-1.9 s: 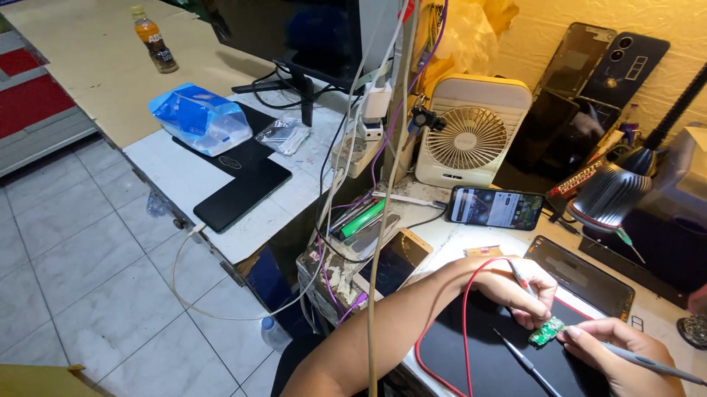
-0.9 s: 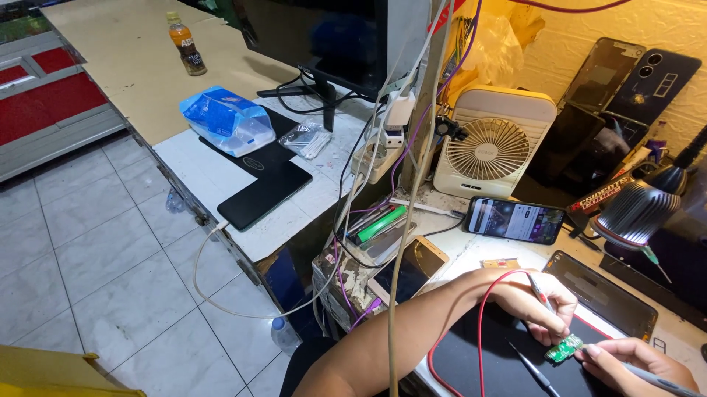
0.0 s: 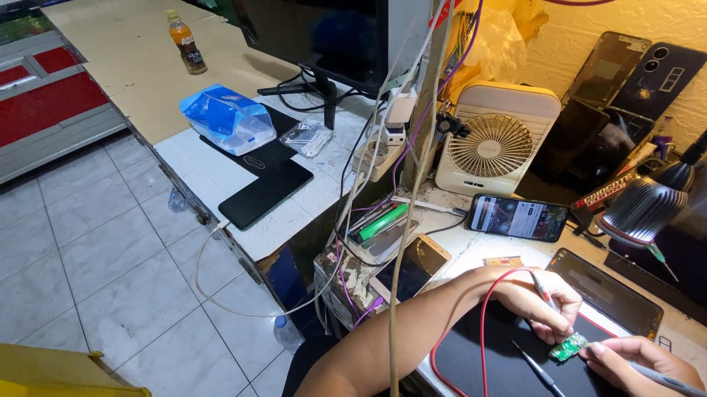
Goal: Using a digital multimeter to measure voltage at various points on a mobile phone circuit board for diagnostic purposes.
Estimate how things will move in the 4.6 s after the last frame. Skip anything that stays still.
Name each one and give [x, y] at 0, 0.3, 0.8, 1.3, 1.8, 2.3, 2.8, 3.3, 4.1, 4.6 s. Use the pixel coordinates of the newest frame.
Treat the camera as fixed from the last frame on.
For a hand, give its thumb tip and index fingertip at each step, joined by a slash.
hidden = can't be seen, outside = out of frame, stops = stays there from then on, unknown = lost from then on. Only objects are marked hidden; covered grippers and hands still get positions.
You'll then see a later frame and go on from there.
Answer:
multimeter probe with black lead: [663, 379] [665, 378] [676, 390] stops
left hand: [569, 331]/[563, 331] [562, 329]/[555, 331] [576, 338]/[576, 339] stops
right hand: [591, 345]/[588, 351] [595, 346]/[591, 347] [602, 354]/[600, 351] [603, 352]/[598, 348] stops

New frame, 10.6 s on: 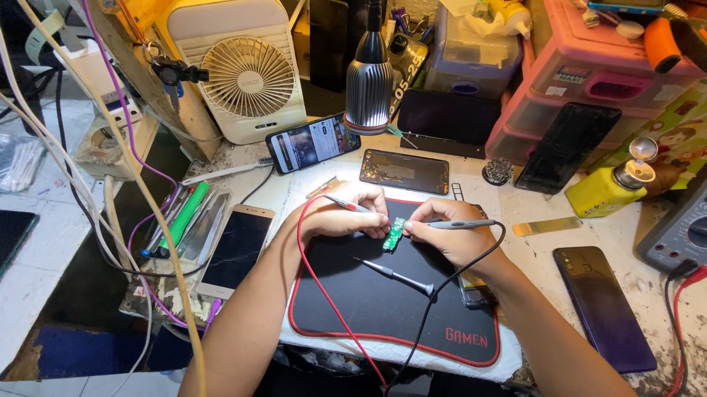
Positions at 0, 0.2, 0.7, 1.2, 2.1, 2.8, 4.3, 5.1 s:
multimeter probe with black lead: [457, 224] [458, 224] [459, 223] [460, 223] [463, 222] [465, 219] [460, 220] [472, 217]
left hand: [389, 225]/[390, 226] [389, 226]/[390, 226] [387, 226]/[389, 226] [387, 227]/[389, 227] [385, 227]/[386, 228] [385, 227]/[387, 227] [385, 227]/[385, 228] [394, 197]/[395, 204]
right hand: [408, 222]/[406, 222] [409, 222]/[407, 221] [409, 225]/[406, 223] [409, 225]/[406, 223] [409, 223]/[407, 223] [409, 222]/[408, 222] [409, 224]/[408, 222] [424, 213]/[420, 219]

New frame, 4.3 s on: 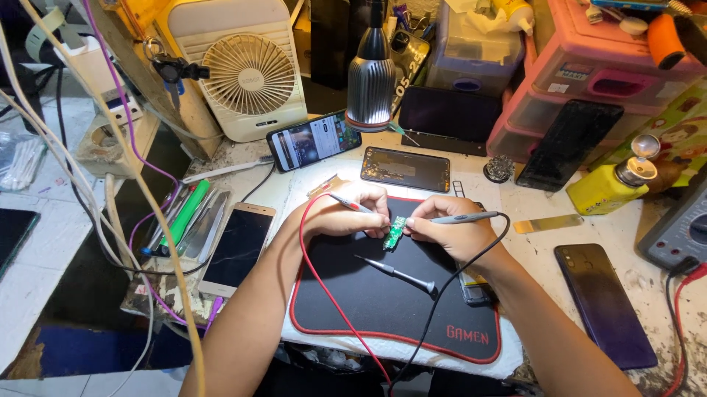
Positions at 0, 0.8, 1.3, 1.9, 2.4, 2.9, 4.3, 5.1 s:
small green circuit board: [394, 233] [394, 233] [400, 217] [399, 218] [399, 217] [400, 217] [397, 231] [397, 231]
multimeter probe with black lead: [461, 218] [474, 216] [472, 221] [472, 227] [473, 227] [471, 227] [456, 225] [457, 223]
left hand: [386, 225]/[386, 226] [395, 196]/[396, 202] [390, 199]/[395, 186] [393, 204]/[401, 188] [394, 203]/[404, 188] [396, 203]/[404, 189] [390, 223]/[388, 222] [391, 223]/[389, 221]
right hand: [410, 223]/[409, 221] [425, 211]/[421, 217] [422, 203]/[418, 204] [417, 203]/[415, 204] [419, 203]/[417, 204] [418, 205]/[416, 204] [410, 216]/[406, 215] [412, 214]/[407, 214]

